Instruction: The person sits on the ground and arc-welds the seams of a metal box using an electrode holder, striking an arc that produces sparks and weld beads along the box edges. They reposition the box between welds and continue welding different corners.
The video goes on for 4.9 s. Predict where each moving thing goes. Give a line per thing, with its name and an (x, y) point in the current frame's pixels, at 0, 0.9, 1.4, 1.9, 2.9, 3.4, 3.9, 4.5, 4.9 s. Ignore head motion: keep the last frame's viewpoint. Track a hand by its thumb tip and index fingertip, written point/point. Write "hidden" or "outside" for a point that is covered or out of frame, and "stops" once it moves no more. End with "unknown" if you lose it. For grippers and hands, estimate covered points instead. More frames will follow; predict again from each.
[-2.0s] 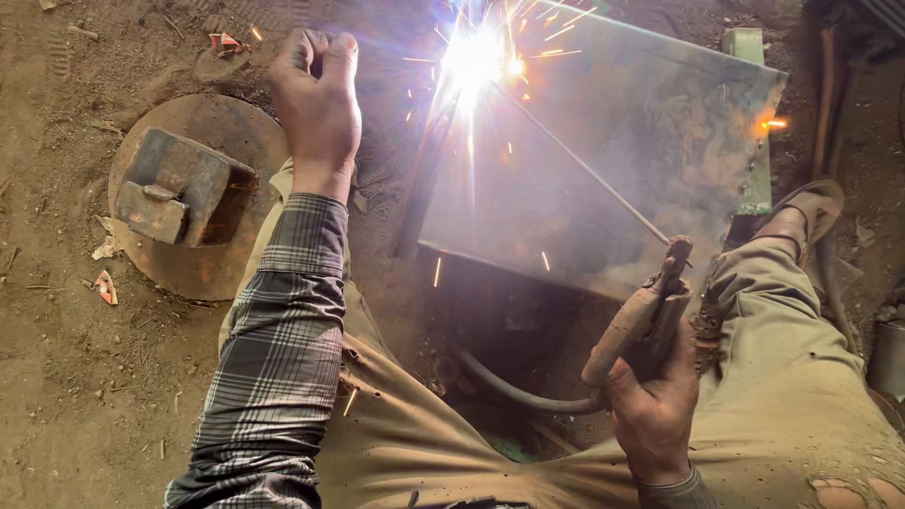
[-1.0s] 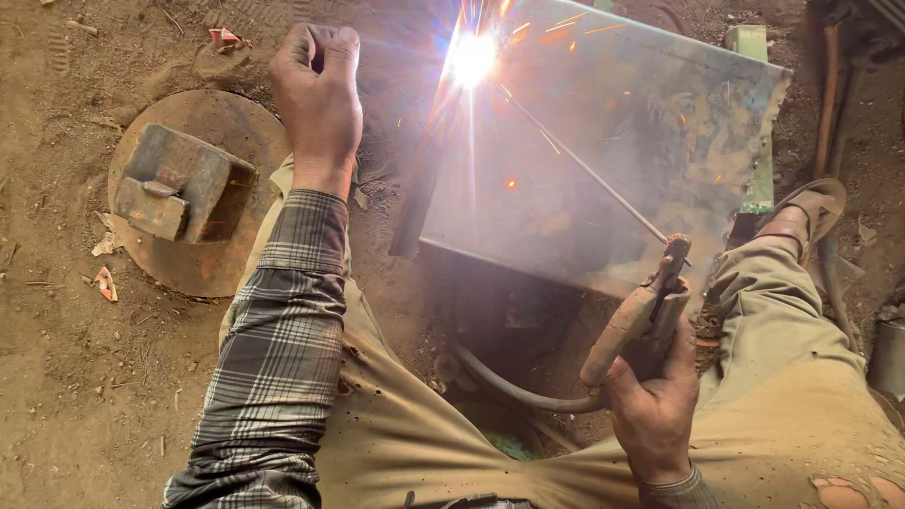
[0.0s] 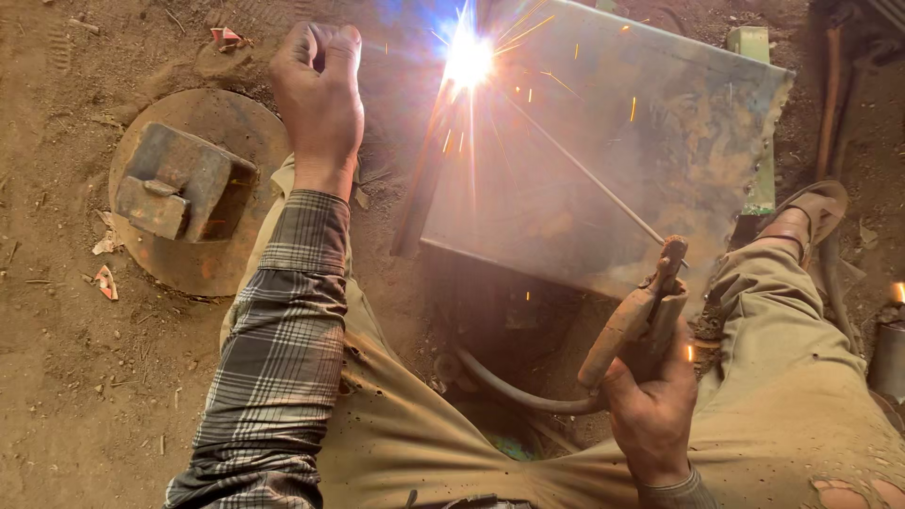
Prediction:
electrode holder with welding rod: (645, 320) (642, 321) (640, 320) (639, 320) (636, 321) (639, 325) (626, 385) (613, 368) (610, 366)
left hand: (348, 28)/(336, 71) (350, 29)/(336, 70) (348, 28)/(341, 65) (350, 29)/(334, 72) (346, 30)/(340, 70) (339, 20)/(342, 52) (267, 151)/(273, 162) (286, 90)/(290, 111) (287, 88)/(293, 113)
right hand: (606, 357)/(648, 302) (606, 359)/(641, 304) (604, 359)/(642, 301) (602, 359)/(643, 300) (598, 361)/(639, 300) (611, 363)/(645, 304) (590, 413)/(622, 374) (579, 401)/(611, 351) (578, 401)/(611, 346)

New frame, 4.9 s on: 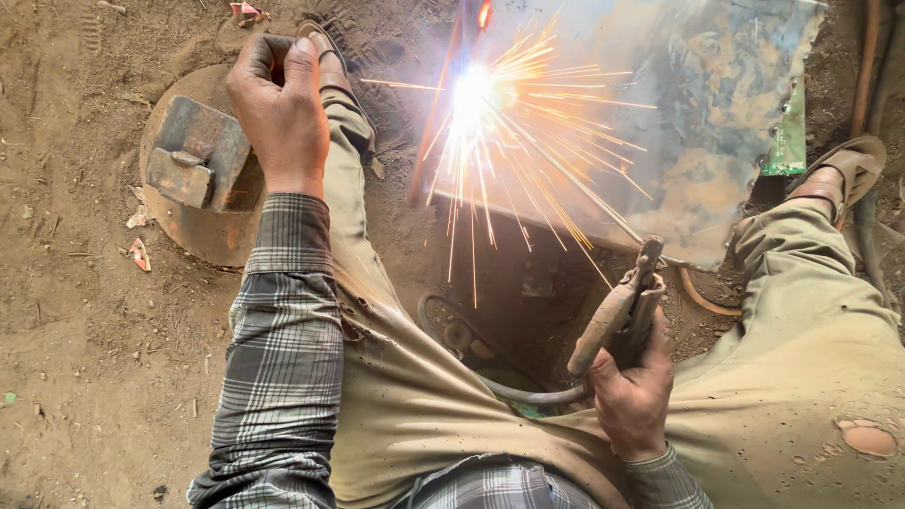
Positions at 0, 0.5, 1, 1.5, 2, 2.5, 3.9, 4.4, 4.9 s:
right hand: (593, 347)/(628, 296) (592, 349)/(629, 295) (591, 348)/(622, 296) (589, 349)/(621, 294) (588, 347)/(624, 295) (588, 347)/(622, 293) (583, 346)/(616, 296) (583, 347)/(616, 296) (583, 346)/(609, 300)

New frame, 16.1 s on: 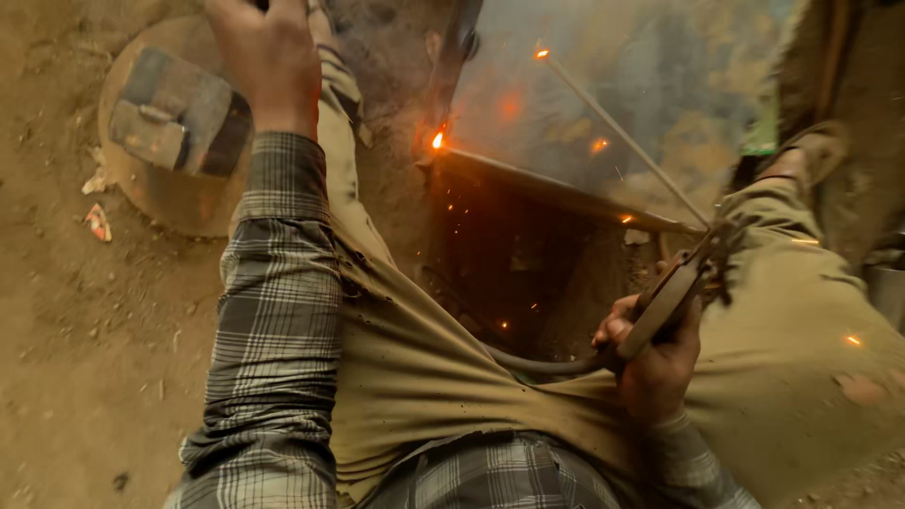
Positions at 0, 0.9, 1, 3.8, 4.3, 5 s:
electrode holder with welding rod: (672, 294) outside outside (801, 341) (804, 354) outside
right hand: (618, 323)/(652, 282) outside outside (703, 332)/(697, 336) (807, 321)/(792, 319) (845, 143)/outside

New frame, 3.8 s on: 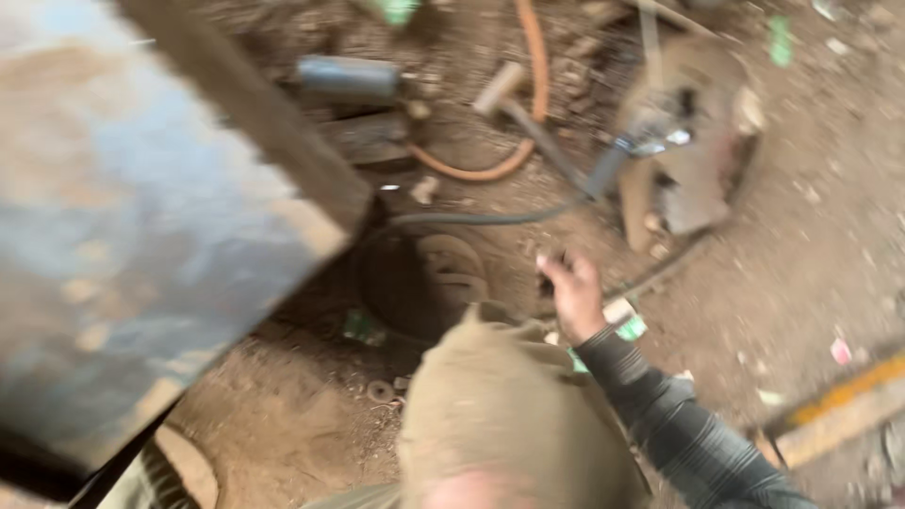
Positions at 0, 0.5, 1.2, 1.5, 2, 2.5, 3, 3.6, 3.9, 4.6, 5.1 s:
electrode holder with welding rod: (622, 156) (635, 167) (43, 427) outside outside outside outside outside outside outside outside
sheet metal box: (134, 226) (134, 226) (134, 226) (107, 203) (102, 203) (100, 205) (98, 207) (99, 209) (100, 209) (102, 203) (91, 212)
right hand: (539, 243)/(540, 247) (608, 133)/(599, 140) (175, 434)/(57, 372) (65, 323)/outside (8, 328)/outside outside outside outside outside outside outside

